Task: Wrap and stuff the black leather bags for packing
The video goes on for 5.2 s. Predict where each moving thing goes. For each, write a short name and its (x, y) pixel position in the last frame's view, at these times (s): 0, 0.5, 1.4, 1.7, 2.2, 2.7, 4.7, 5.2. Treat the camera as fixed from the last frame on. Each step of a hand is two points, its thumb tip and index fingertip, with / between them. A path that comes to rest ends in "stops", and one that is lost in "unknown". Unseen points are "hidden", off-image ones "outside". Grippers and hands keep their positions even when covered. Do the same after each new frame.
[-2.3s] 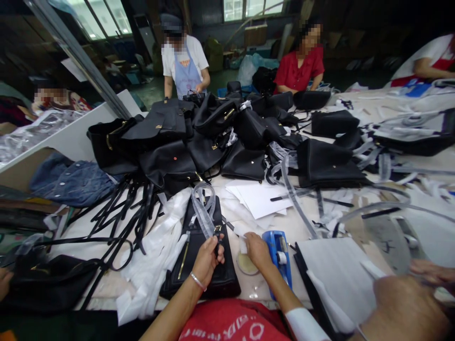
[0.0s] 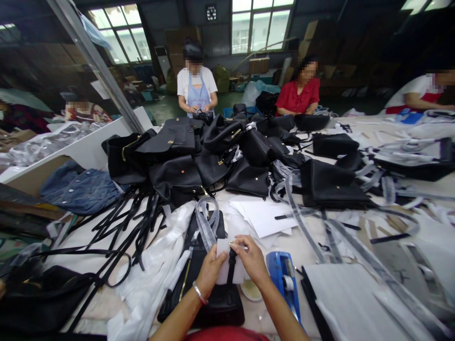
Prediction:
white foam wrapping sheet: (227, 261) (229, 261) (237, 257) (232, 257) (233, 258) (233, 259) (236, 268) (235, 273)
left hand: (227, 252)/(229, 244) (229, 250)/(232, 244) (233, 251)/(236, 246) (234, 252)/(236, 246) (237, 254)/(241, 249) (240, 254)/(240, 250) (240, 266)/(236, 262) (240, 267)/(237, 263)
right hand: (236, 245)/(235, 247) (236, 244)/(236, 246) (248, 252)/(240, 244) (239, 253)/(233, 245) (236, 247)/(234, 251) (242, 247)/(241, 253) unknown

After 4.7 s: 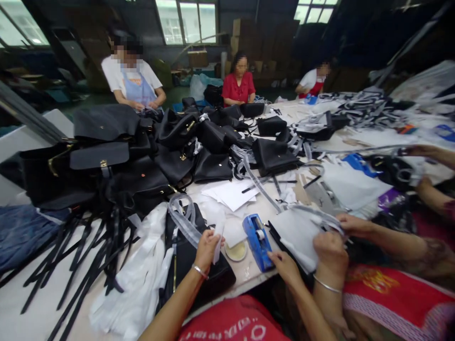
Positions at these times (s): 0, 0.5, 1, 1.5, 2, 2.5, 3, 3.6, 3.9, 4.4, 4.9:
left hand: (221, 234)/(218, 235) (221, 235)/(219, 235) (219, 233)/(217, 234) (218, 231)/(216, 233) (215, 225)/(218, 228) (223, 225)/(220, 228) (218, 235)/(223, 239) (218, 237)/(224, 236) (221, 237)/(222, 238) (226, 242)/(223, 239) (226, 244)/(224, 246)

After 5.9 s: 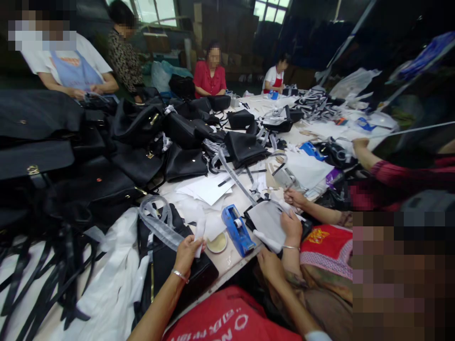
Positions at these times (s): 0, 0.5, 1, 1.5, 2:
white foam wrapping sheet: (200, 234) (197, 236) (198, 238) (196, 232) (189, 235)
left hand: (204, 239)/(203, 242) (203, 238)/(200, 241) (202, 239)/(199, 239) (195, 227)/(199, 234) (194, 230)/(196, 234)
right hand: (259, 256)/(261, 261) (203, 236)/(200, 241) (205, 235)/(200, 227) (202, 229)/(202, 215) (195, 230)/(189, 216)

